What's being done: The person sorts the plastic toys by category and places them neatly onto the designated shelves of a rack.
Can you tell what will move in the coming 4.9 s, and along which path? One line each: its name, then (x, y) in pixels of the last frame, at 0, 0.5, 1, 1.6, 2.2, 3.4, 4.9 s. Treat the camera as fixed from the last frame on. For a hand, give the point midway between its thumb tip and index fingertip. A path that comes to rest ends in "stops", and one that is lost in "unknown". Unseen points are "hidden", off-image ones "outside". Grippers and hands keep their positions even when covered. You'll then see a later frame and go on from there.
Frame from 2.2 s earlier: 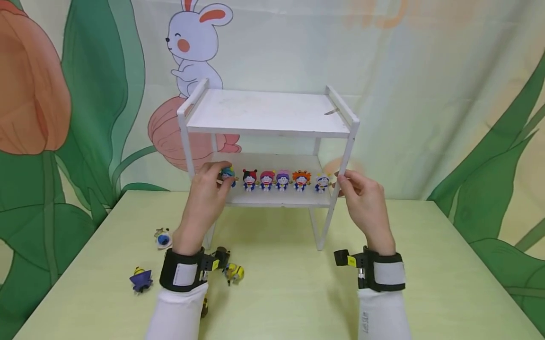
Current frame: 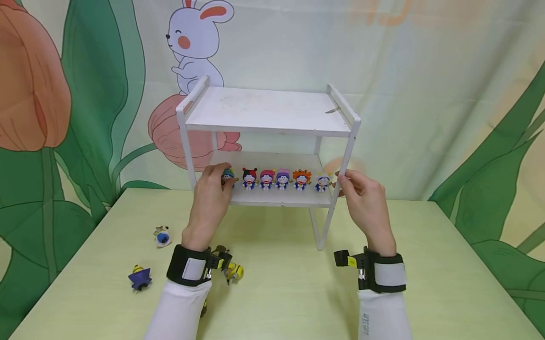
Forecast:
left hand: (231, 173) (230, 174) (230, 174) (232, 172) (233, 179) (259, 245) (237, 256)

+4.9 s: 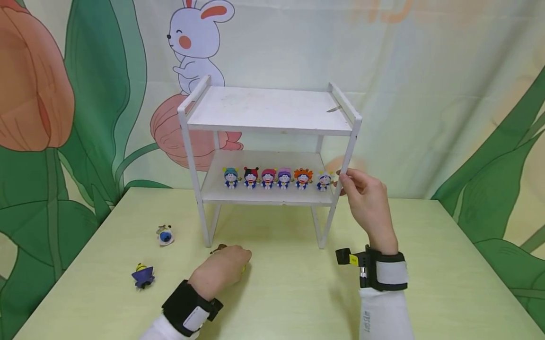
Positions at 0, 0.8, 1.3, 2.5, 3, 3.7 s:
minion figurine with guitar: (244, 267) (250, 266) (257, 260) (271, 235) (289, 190) hidden
left hand: (239, 255) (246, 258) (257, 257) (273, 235) (289, 195) unknown

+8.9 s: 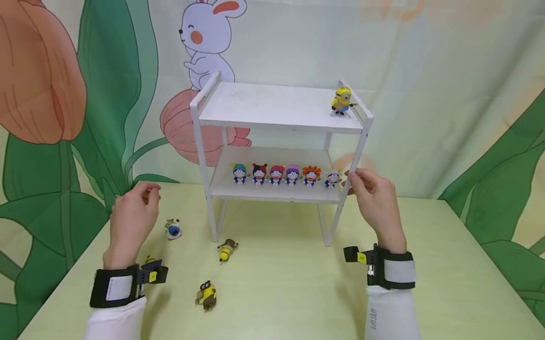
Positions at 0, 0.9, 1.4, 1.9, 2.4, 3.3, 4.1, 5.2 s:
king minion figurine with crown: (173, 230) (173, 230) (175, 227) (177, 225) (178, 224) (183, 232) (170, 212) (166, 193)
left hand: (165, 187) (181, 205) (184, 211) (187, 216) (186, 218) (186, 225) (176, 209) (177, 190)

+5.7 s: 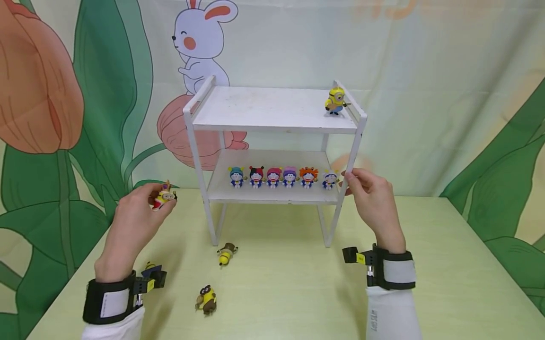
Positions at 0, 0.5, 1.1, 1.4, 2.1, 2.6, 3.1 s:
king minion figurine with crown: (165, 196) (166, 193) (178, 188) (196, 173) (258, 103) (289, 89) hidden
left hand: (176, 193) (177, 190) (187, 185) (205, 172) (261, 108) (287, 95) unknown

